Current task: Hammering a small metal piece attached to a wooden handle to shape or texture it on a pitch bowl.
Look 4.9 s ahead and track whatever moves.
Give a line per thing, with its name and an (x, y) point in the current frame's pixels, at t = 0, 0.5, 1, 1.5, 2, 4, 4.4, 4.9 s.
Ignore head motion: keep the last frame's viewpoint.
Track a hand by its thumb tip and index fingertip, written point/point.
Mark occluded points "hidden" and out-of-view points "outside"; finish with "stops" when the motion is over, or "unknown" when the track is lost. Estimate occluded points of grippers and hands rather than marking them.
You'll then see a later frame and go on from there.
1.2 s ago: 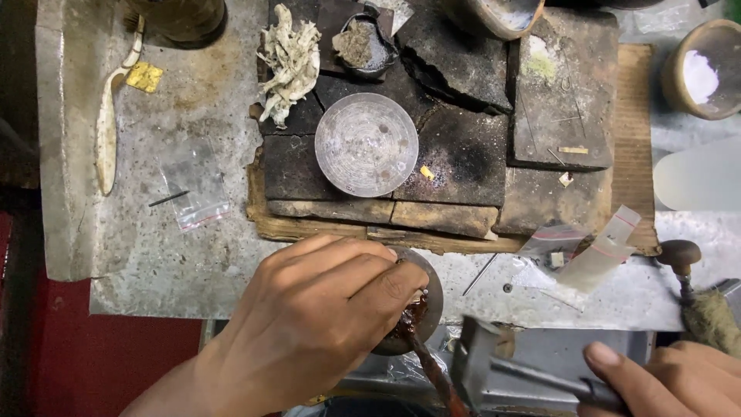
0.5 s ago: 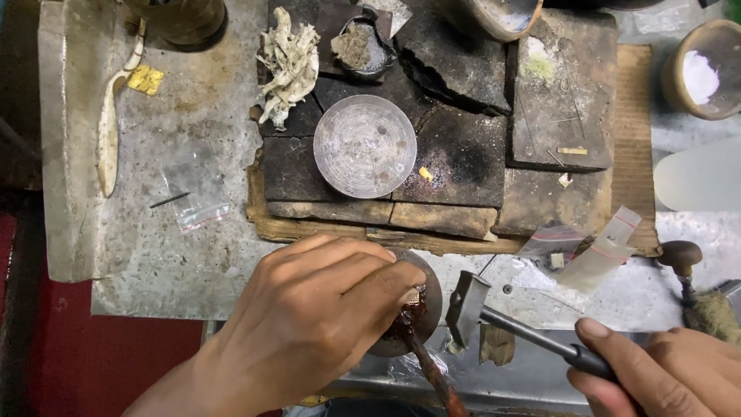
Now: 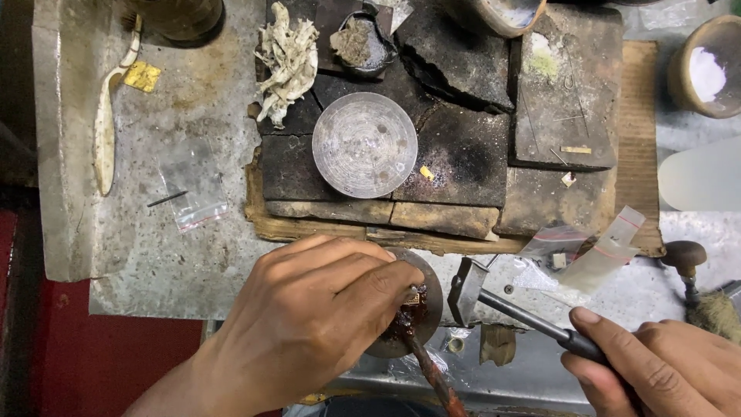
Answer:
small hammer with black grip: (519, 314) (515, 311) (506, 320) (493, 341) (530, 325) hidden (723, 327) (713, 278)
round pitch bowl with rod handle: (410, 324) (410, 324) (410, 324) (410, 324) (410, 324) (408, 310) (415, 313) (414, 306)
small metal punch: (399, 263) (400, 262) (402, 263) (403, 266) (396, 285) (365, 269) (323, 284) (361, 288)
left hand: (402, 281)/(411, 275) (403, 282)/(412, 274) (408, 281)/(413, 274) (412, 285)/(415, 282) (398, 288)/(402, 275) (360, 277)/(374, 267) (325, 288)/(344, 274) (366, 284)/(382, 275)
right hand: (574, 360)/(581, 300) (567, 355)/(577, 300) (564, 361)/(574, 305) (562, 382)/(569, 317) (587, 372)/(594, 310) (531, 405)/(533, 408) (600, 337)/(659, 365) (612, 274)/(652, 313)

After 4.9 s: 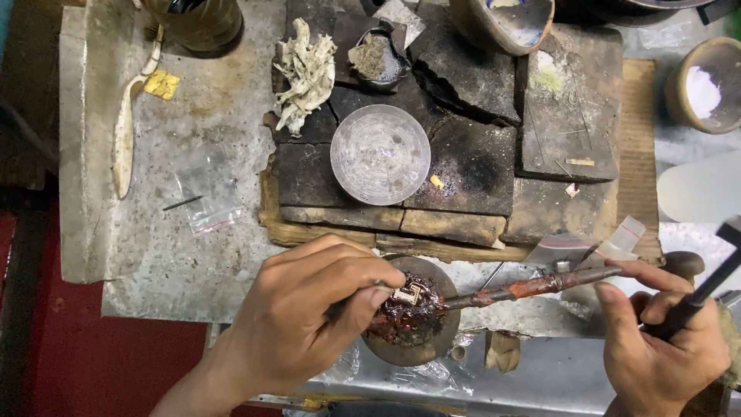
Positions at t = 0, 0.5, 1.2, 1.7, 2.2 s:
small hammer with black grip: (709, 286) (723, 301) (717, 287) (725, 299) (739, 287)
round pitch bowl with rod handle: (423, 309) (424, 314) (430, 320) stops
small metal punch: (373, 291) (375, 289) (362, 302) (399, 295) (400, 319)
left hand: (379, 287)/(393, 279) (374, 298)/(382, 286) (367, 312)/(382, 301) (395, 303)/(413, 290) (392, 320)/(408, 318)
right hand: (611, 282)/(650, 321) (597, 296)/(650, 333) (589, 284)/(634, 312) (669, 318)/(642, 317) (706, 306)/(675, 318)

